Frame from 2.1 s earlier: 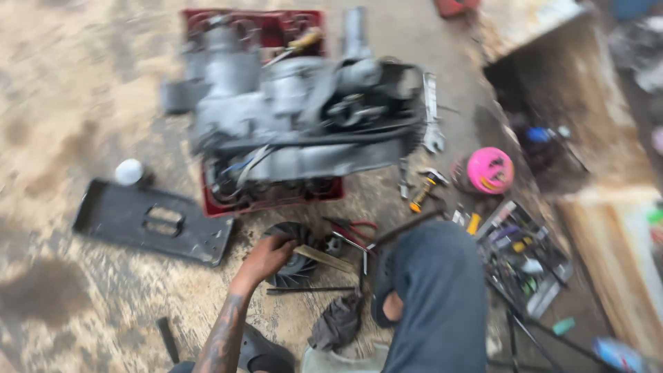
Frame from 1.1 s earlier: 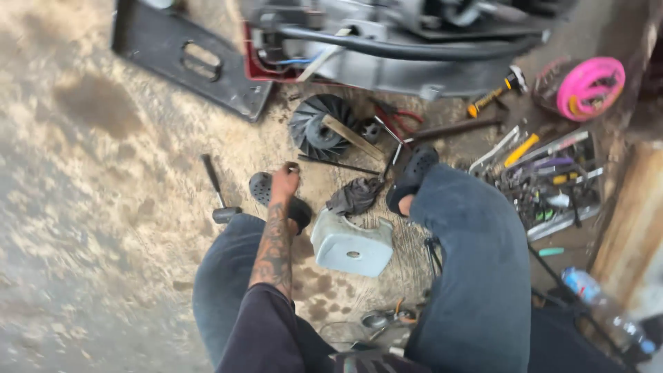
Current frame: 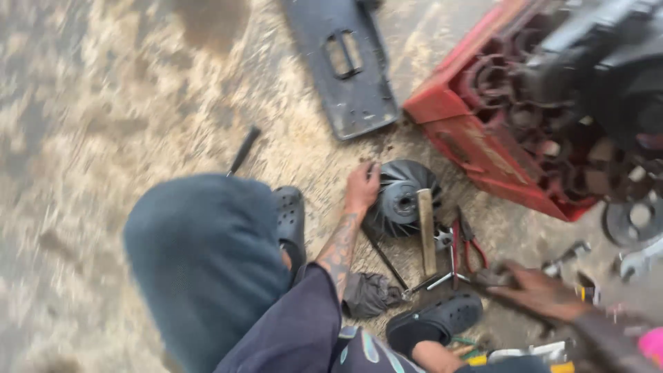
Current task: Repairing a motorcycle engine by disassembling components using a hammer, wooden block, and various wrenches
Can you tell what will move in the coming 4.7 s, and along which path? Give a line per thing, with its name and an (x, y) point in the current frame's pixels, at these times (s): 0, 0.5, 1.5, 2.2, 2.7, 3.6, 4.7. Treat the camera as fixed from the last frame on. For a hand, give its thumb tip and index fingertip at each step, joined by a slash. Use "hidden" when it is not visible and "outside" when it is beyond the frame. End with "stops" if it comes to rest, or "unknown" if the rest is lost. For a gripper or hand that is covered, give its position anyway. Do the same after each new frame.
wooden-handled brush: (427, 231) (437, 217) (430, 241) (431, 229) (422, 226) (410, 240) (416, 238)
black finned flywheel: (404, 198) (404, 198) (430, 205) (421, 210) (416, 216) (425, 224) (416, 227)
left hand: (378, 167)/(375, 162) (399, 178)/(387, 172) (404, 226)/(406, 190) (399, 235)/(400, 197) (388, 238)/(393, 203) (378, 225)/(378, 212) (372, 237)/(378, 225)
right hand: (494, 291)/(498, 277) (424, 263)/(450, 229) (400, 293)/(425, 264) (397, 277)/(424, 251) (393, 268)/(420, 247) (384, 285)/(415, 264) (397, 268)/(427, 250)

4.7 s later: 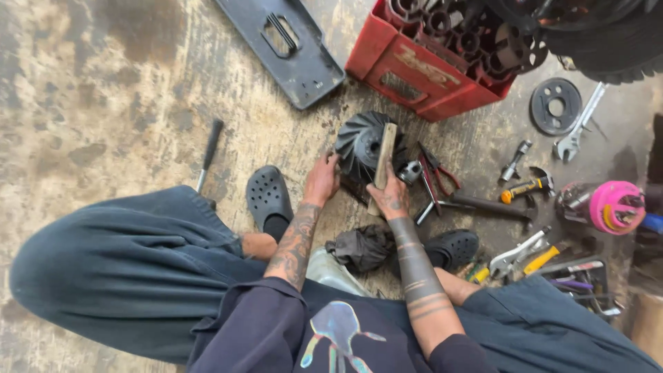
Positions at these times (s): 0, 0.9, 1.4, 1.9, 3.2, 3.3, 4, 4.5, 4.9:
wooden-handled brush: (383, 166) (396, 159) (388, 156) (365, 169) (371, 169) (383, 157) (383, 159) (379, 153) (383, 148)
left hand: (338, 173)/(339, 160) (340, 174)/(341, 159) (343, 174)/(343, 159) (341, 170)/(341, 159) (343, 165)/(340, 165) (343, 165)/(339, 165) (344, 158)/(340, 158) (340, 159)/(339, 158) (345, 165)/(346, 153)
right hand: (368, 187)/(388, 161) (380, 180)/(397, 156) (371, 189)/(388, 160) (348, 201)/(367, 176) (356, 201)/(373, 167) (365, 187)/(383, 159) (366, 189)/(384, 158) (360, 181)/(378, 157) (365, 177)/(384, 151)

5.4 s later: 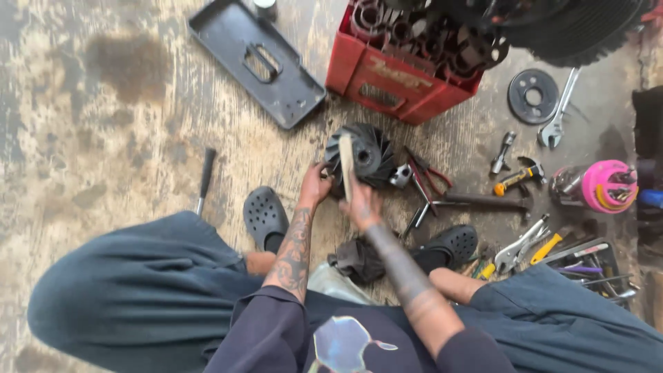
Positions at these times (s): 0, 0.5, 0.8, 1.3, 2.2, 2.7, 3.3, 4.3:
wooden-handled brush: (347, 168) (359, 163) (379, 169) (373, 179) (373, 174) stops
right hand: (336, 201)/(347, 168) (346, 193)/(358, 164) (361, 193)/(379, 167) (365, 212)/(376, 178) (366, 195)/(373, 174) (357, 197)/(368, 176) (365, 199)/(374, 176) (364, 196)/(375, 175)

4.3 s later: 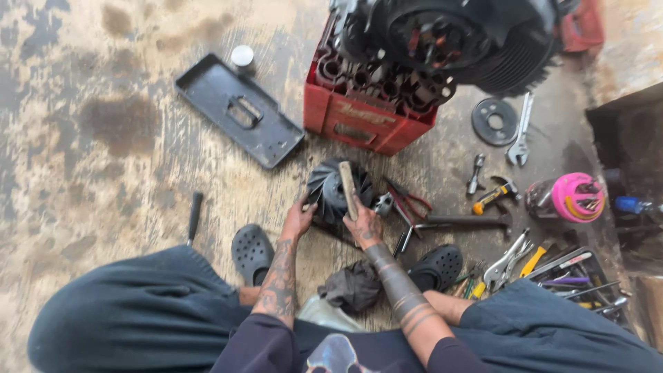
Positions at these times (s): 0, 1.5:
right hand: (344, 216)/(351, 195) (348, 228)/(352, 204)

